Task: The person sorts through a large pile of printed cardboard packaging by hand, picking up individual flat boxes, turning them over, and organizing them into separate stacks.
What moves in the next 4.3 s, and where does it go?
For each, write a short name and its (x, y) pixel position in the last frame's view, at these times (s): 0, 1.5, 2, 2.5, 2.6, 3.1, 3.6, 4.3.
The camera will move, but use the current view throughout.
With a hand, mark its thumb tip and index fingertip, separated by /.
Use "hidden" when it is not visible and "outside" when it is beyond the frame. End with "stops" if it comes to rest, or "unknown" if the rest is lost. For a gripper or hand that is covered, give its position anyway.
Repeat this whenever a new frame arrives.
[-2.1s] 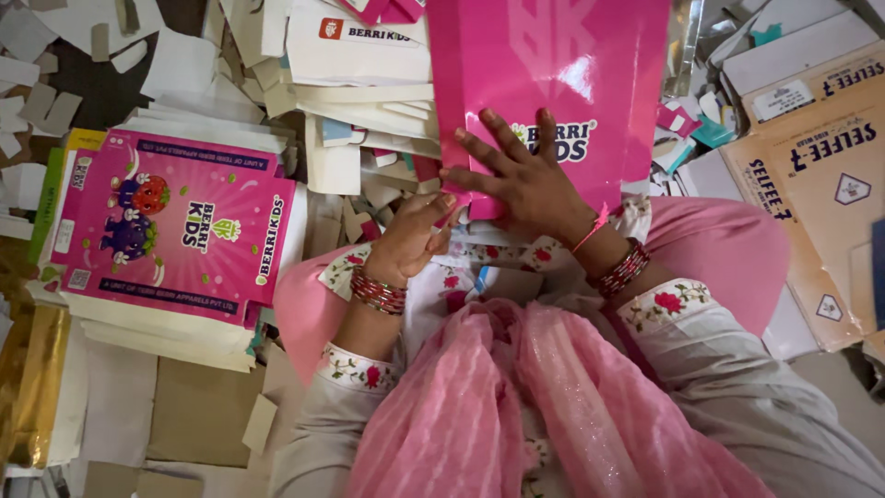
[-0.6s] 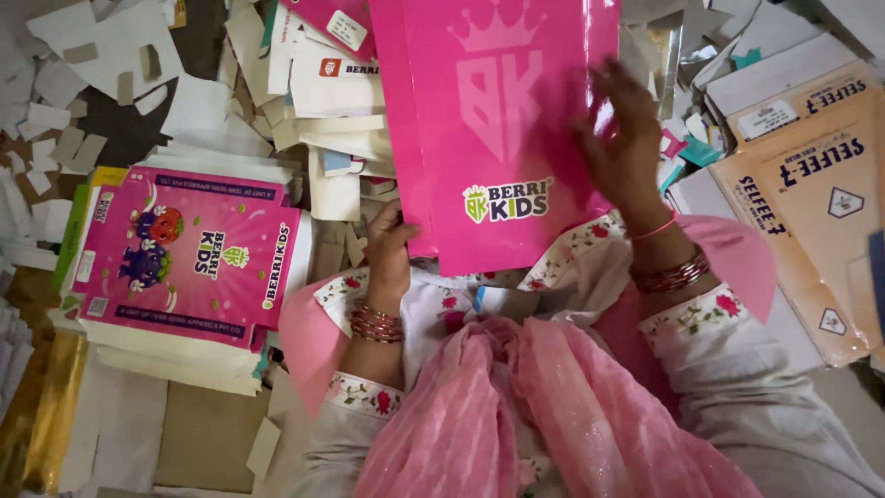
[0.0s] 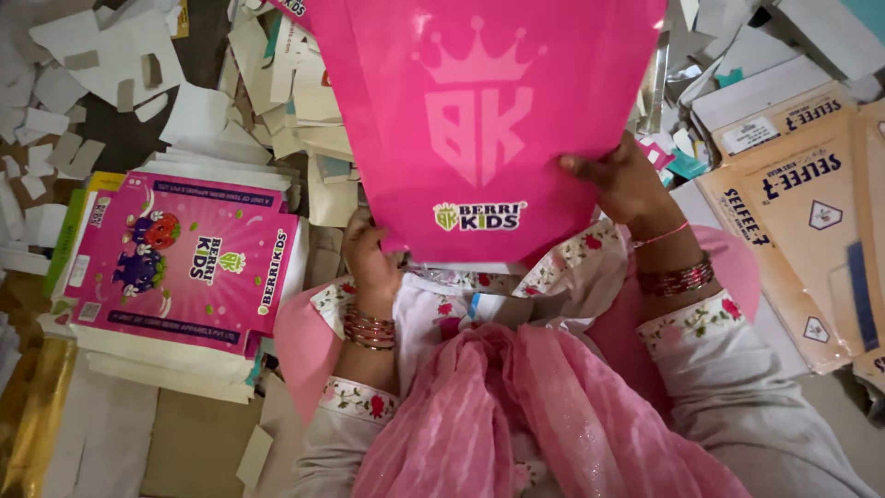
pink flat box with crown logo: (481, 111) (394, 87) (461, 90) (449, 138) (448, 134) (445, 116) (445, 131) (436, 135)
left hand: (385, 228)/(383, 209) (355, 231)/(357, 217) (357, 213)/(359, 194) (369, 227)/(366, 198) (359, 221)/(353, 195) (378, 216)/(343, 185) (399, 222)/(388, 197) (345, 217)/(373, 194)
right hand: (561, 160)/(559, 146) (527, 164)/(568, 97) (532, 176)/(562, 107) (581, 144)/(577, 104) (584, 143)/(571, 115) (568, 150)/(558, 111) (589, 160)/(529, 161) (584, 123)/(555, 134)

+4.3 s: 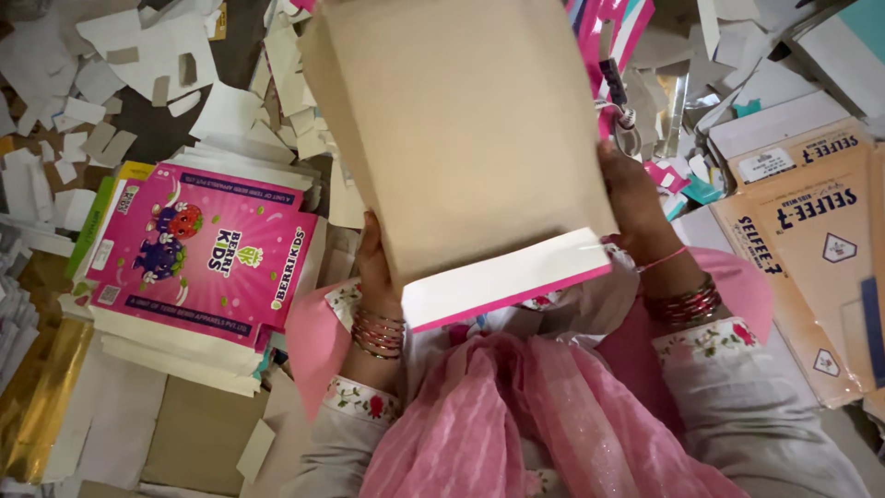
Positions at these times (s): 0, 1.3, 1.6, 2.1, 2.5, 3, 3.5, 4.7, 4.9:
pink flat box with crown logo: (463, 145) (441, 158) (449, 144) (413, 107) (408, 123) (435, 129) (450, 119) (495, 169) (502, 163)
left hand: (367, 218)/(396, 198) (397, 238)/(434, 225) (345, 237)/(378, 211) (412, 230)/(405, 204) (446, 256)/(441, 230) (458, 262)/(455, 242) (407, 232)/(417, 217) (386, 212)/(364, 193) (356, 210)/(361, 206)
right hand: (607, 144)/(577, 153) (562, 183)/(539, 169) (602, 159)/(596, 118) (566, 175)/(581, 152) (530, 202)/(571, 201) (555, 211)/(568, 176) (579, 201)/(563, 167) (643, 199)/(618, 184) (665, 173)/(648, 151)

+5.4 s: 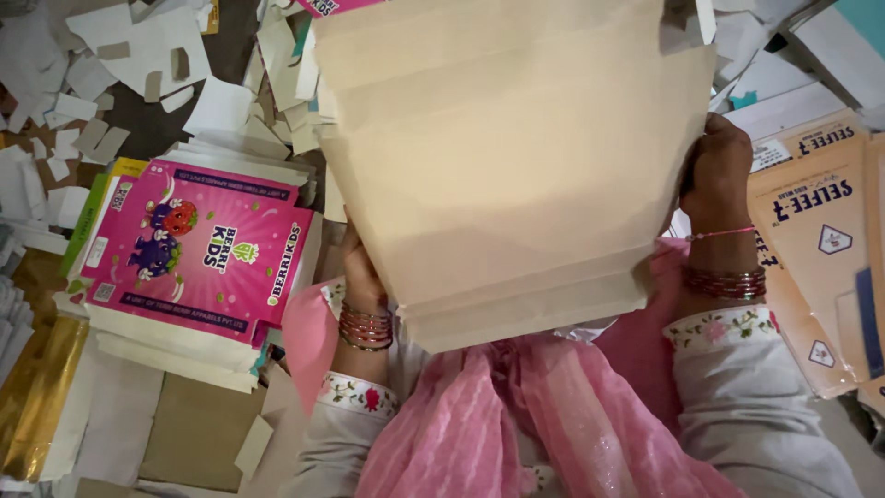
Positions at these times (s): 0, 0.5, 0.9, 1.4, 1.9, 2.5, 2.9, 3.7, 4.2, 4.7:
pink flat box with crown logo: (512, 166) (498, 162) (226, 171) (13, 235) (144, 259) (160, 256) (205, 248) stops
pink flat box with berry cartoons: (335, 6) (335, 6) (335, 6) (335, 6) (335, 6) (335, 6) (335, 6) (335, 6) outside outside
left hand: (350, 211)/(385, 196) (347, 228)/(355, 193) (19, 312)/(28, 267) (88, 289)/(85, 267) (265, 262)/(266, 245) (298, 273)/(297, 256) (312, 263)/(303, 259) (362, 109)/(347, 95) (358, 97)/(348, 75) (349, 104)/(346, 104)
right hand: (697, 140)/(676, 113) (695, 136)/(681, 115) (681, 152)/(670, 145) (614, 166)/(605, 160) (594, 195)/(586, 185) (585, 198)/(580, 183) (575, 197)/(572, 183) (558, 207)/(556, 192) (546, 217)/(546, 202) (545, 214)/(548, 202)

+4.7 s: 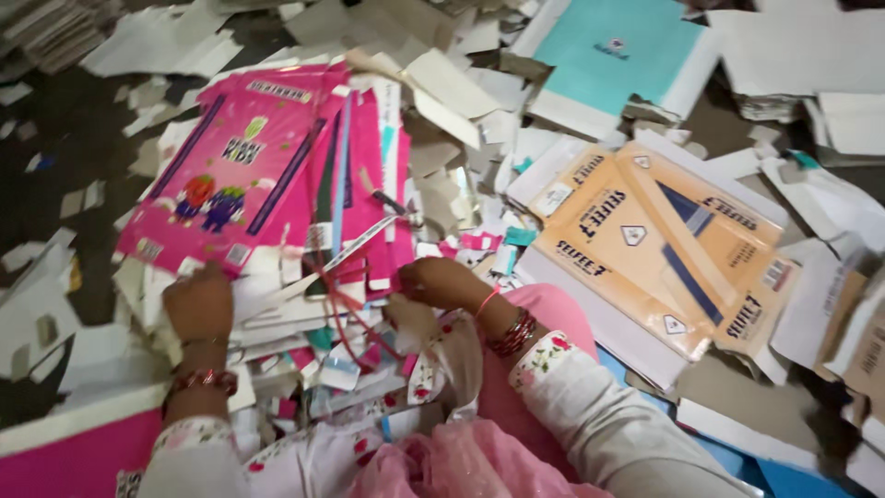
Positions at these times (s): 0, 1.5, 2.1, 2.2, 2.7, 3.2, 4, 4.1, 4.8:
pink flat box with berry cartoons: (232, 169) (269, 220) (273, 237) (269, 243) (250, 250) (246, 247) (253, 249) (252, 251) (229, 267)
left hand: (214, 277)/(212, 278) (273, 330)/(270, 323) (388, 327)/(392, 319) (364, 321)/(373, 315) (301, 326)/(305, 315) (293, 323)/(300, 311) (337, 316)/(344, 305) (366, 320)/(362, 304) (347, 319)/(360, 312)
right hand: (407, 297)/(407, 287) (373, 280)/(373, 284) (375, 279)/(374, 281) (370, 298)/(366, 289) (364, 312)/(379, 330) (365, 300)/(371, 318) (384, 271)/(376, 276) (383, 270)/(375, 274) (359, 310)/(361, 316)

